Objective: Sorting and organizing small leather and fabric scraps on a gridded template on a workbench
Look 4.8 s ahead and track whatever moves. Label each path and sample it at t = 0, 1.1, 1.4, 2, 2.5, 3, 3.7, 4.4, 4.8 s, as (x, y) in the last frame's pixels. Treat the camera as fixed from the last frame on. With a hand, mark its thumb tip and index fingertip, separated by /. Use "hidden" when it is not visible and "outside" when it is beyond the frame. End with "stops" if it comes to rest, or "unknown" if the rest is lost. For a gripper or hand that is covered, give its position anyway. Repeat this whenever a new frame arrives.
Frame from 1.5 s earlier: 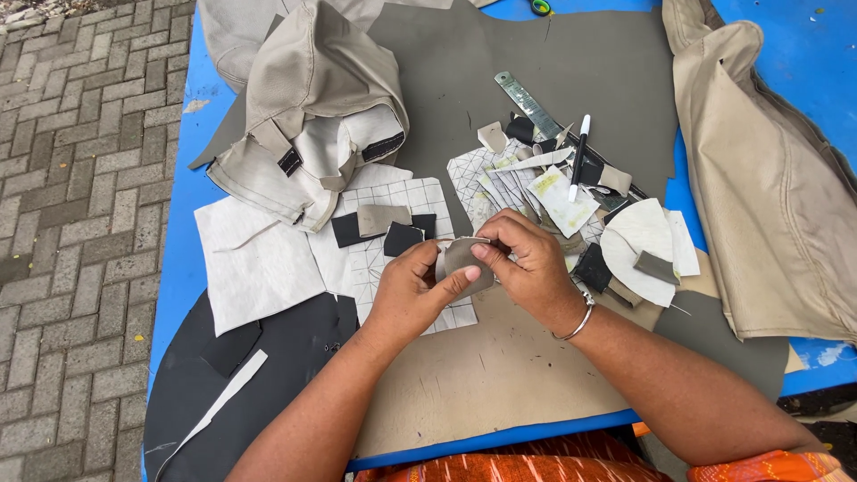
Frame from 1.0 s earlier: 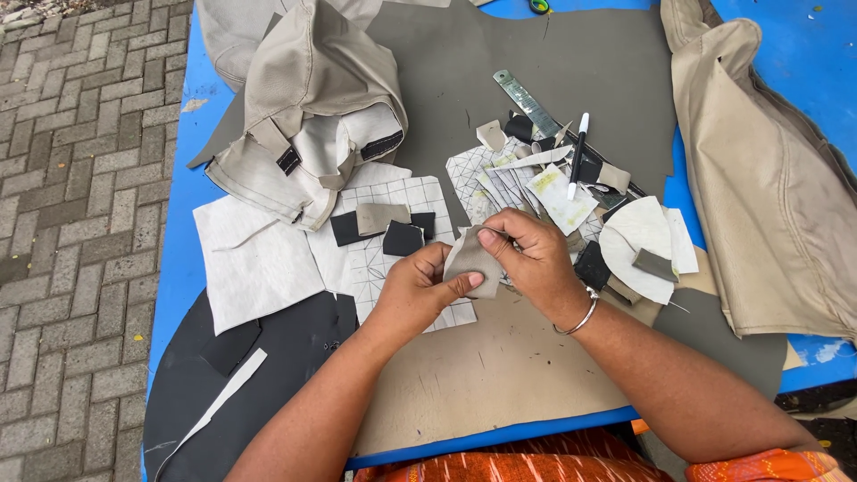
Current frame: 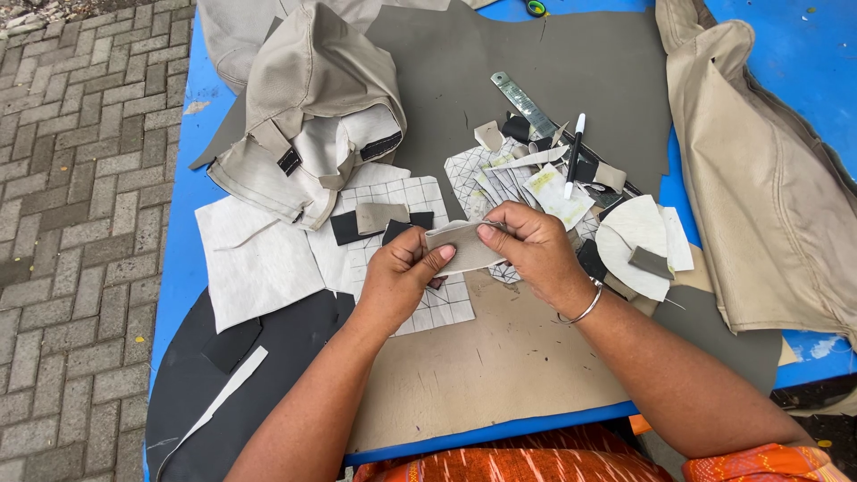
light grey leather patch: (462, 246) (436, 227) (411, 242) (392, 235) stops
black patch with white backing: (558, 197) (546, 189) (543, 187) (545, 179) (542, 181) (464, 223) (450, 245) (453, 258) (455, 263)
black square scrap: (398, 232) (398, 232) (398, 232) (423, 268) (436, 265) hidden hidden hidden hidden
left hand: (449, 249)/(443, 255) (405, 229)/(409, 234) (398, 234)/(385, 219) (448, 251)/(453, 233) (461, 259)/(466, 244) (463, 259)/(460, 227) (433, 238)/(449, 228) (452, 257)/(454, 242) (453, 255)/(452, 255)
right hand: (480, 225)/(479, 231) (525, 185)/(524, 173) (537, 216)/(548, 181) (547, 207)/(547, 187) (545, 201)/(544, 195) (489, 229)/(481, 228) (469, 247)/(468, 245) (469, 245)/(472, 245) (469, 251)/(468, 252)

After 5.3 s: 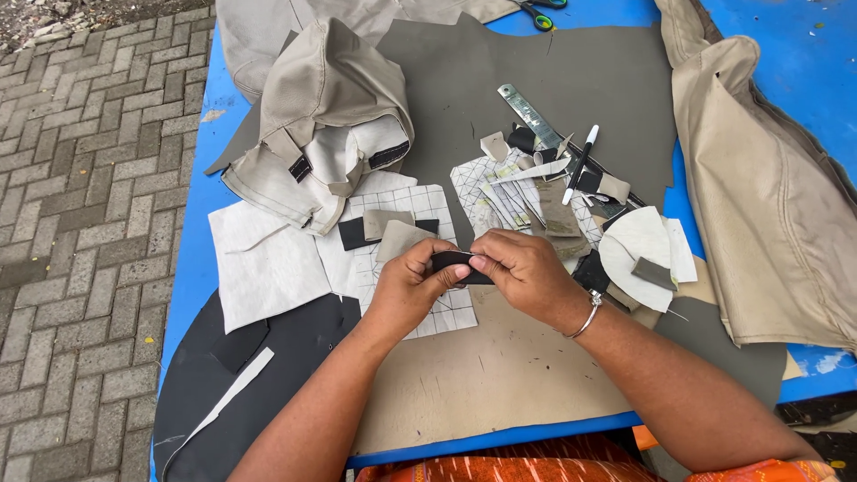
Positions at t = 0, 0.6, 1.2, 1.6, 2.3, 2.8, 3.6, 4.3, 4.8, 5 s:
black patch with white backing: (458, 266) (416, 250) (379, 231) stops
taupe leather patch: (557, 210) (557, 214) (447, 234) (468, 275) (463, 269) (457, 261) (462, 250) (472, 259) stops
left hand: (467, 270)/(461, 257) (419, 272)/(411, 235) (442, 250)/(456, 238) (458, 260)/(483, 264) (456, 255)/(455, 259) (444, 246)/(448, 254) (458, 252)/(454, 262) (419, 262)/(428, 243) (452, 274)/(454, 255) (452, 276)/(455, 256)
right hand: (473, 253)/(472, 261) (555, 233)/(553, 204) (464, 276)/(453, 268) (467, 260)/(462, 247) (468, 246)/(472, 257) (461, 248)/(462, 258) (472, 237)/(473, 248) (527, 219)/(527, 195) (546, 215)/(545, 207) (551, 211)/(550, 209)

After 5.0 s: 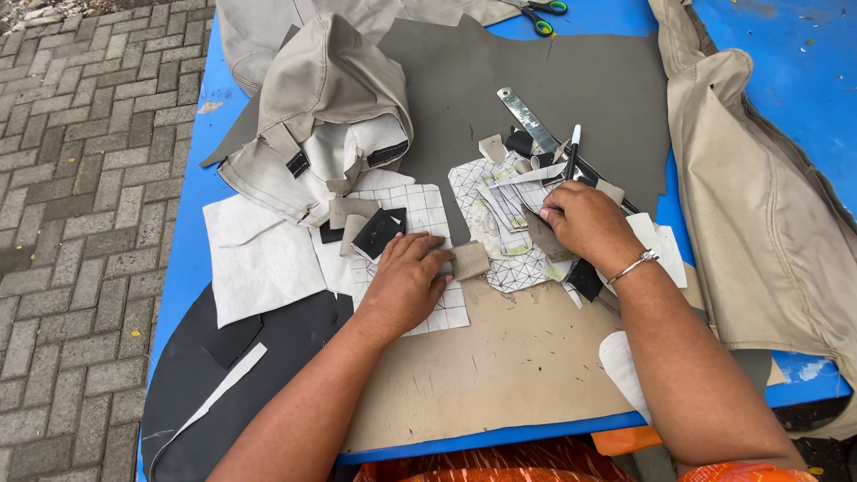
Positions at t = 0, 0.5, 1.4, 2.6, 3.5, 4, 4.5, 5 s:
small black folded patch: hidden (555, 203) (467, 259) stops
left hand: (448, 277)/(451, 257) (447, 278)/(450, 257) (453, 270)/(452, 246) (452, 265)/(444, 257) (458, 284)/(456, 273) stops
right hand: (547, 215)/(546, 213) (546, 215)/(548, 202) (480, 256)/(465, 252) (480, 264)/(472, 251) (480, 274)/(472, 267) (475, 266)/(466, 251) (478, 280)/(481, 280) (481, 285)/(489, 288)

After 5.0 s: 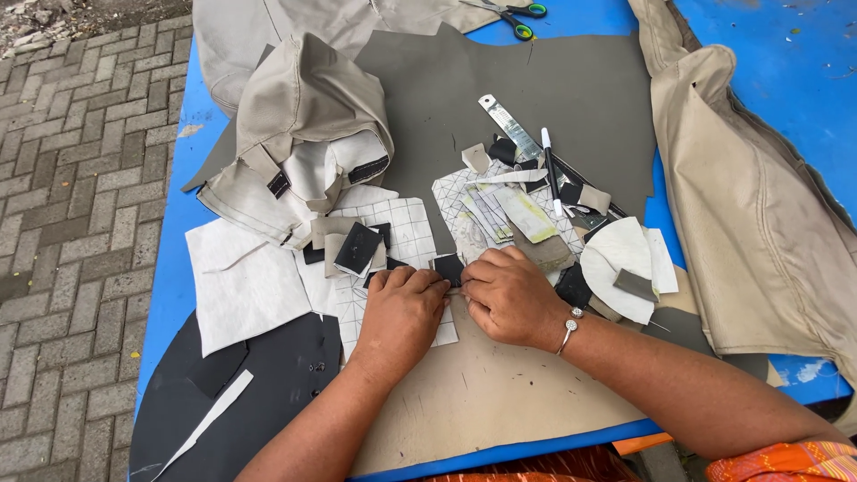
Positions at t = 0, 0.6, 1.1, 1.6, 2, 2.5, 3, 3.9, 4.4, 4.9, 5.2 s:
small black folded patch: (449, 269) (403, 234) stops
black rectangular patch with white backing: (526, 214) (522, 217) (451, 266) (442, 282) (433, 276) (451, 274) (452, 284) (459, 299) (461, 298) (459, 285) (457, 283)
left hand: (444, 299)/(445, 289) (397, 257)/(395, 248) (434, 267)/(428, 245) (422, 263)/(420, 245) (411, 257)/(411, 243) (435, 267)/(435, 249) (441, 279)/(437, 263) (455, 293)/(450, 297) (455, 279)/(454, 293) (455, 289)/(449, 296) (456, 289)/(454, 292)
right hand: (467, 298)/(475, 301) (530, 234)/(520, 213) (450, 296)/(433, 278) (461, 280)/(455, 258) (463, 295)/(452, 286) (469, 268)/(469, 268) (458, 274)/(458, 265) (460, 277)/(470, 288) (460, 274)/(476, 290) (467, 263)/(475, 280) (461, 279)/(470, 284)

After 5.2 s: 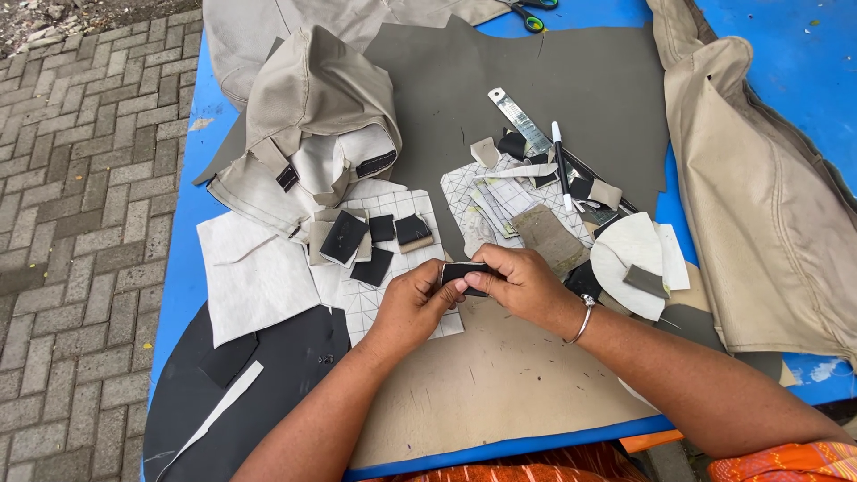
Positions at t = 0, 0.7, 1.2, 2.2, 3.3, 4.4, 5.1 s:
black rectangular patch with white backing: (465, 277) (383, 233) (379, 244) stops
brown leather patch: (548, 237) (534, 228) (478, 255) (463, 279) (467, 290) (460, 276) (448, 259)
left hand: (463, 284)/(461, 286) (381, 266)/(389, 248) (473, 291)/(481, 265) (462, 285)/(472, 265) (463, 285)/(470, 287) (462, 285)/(458, 276) (440, 268)/(441, 259)
right hand: (469, 273)/(477, 278) (524, 245)/(529, 214) (476, 273)/(471, 266) (468, 276)/(468, 261) (469, 276)/(474, 276) (467, 284)/(464, 268) (483, 253)/(477, 253)

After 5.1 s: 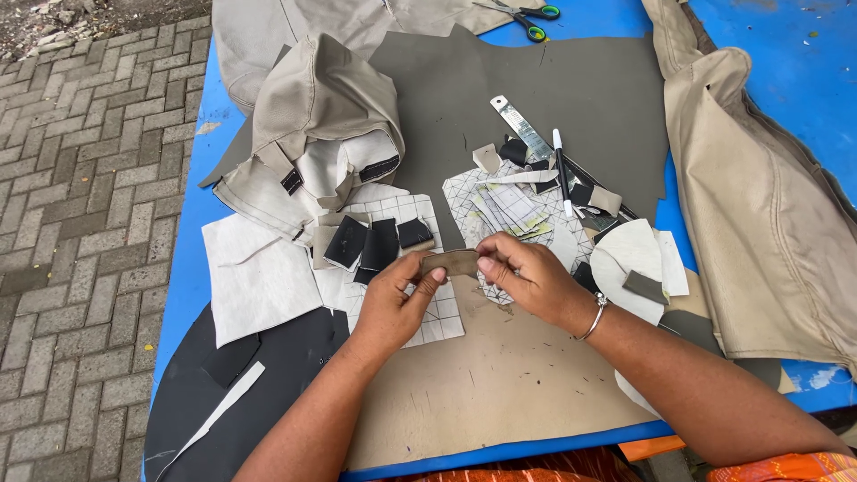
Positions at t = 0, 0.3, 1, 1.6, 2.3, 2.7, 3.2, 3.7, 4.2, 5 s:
brown leather patch: (450, 262) (365, 226) (352, 236) stops
black patch with grid-marked backing: (516, 206) (518, 206) (438, 258) (464, 279) (464, 286) (466, 295) (474, 292) (468, 289) (398, 251) (384, 254)
white-backed patch with yellow edges: hidden hidden (512, 211) (512, 211) (512, 211) (512, 211) (512, 211) (512, 211) (511, 207) (444, 263)
left hand: (441, 271)/(443, 262) (358, 238)/(342, 221) (431, 265)/(439, 255) (440, 262)/(471, 272) (470, 292)/(467, 278) (461, 284)/(462, 283) (473, 291)/(471, 283) (466, 287)/(465, 285) (389, 256)/(394, 230) (444, 270)/(448, 254)
right hand: (484, 257)/(479, 257) (522, 232)/(525, 203) (460, 299)/(460, 288) (475, 269)/(472, 251) (472, 279)/(474, 277) (471, 281)/(484, 291) (472, 276)/(487, 291) (477, 270)/(482, 287) (516, 236)/(515, 205) (460, 291)/(459, 289)

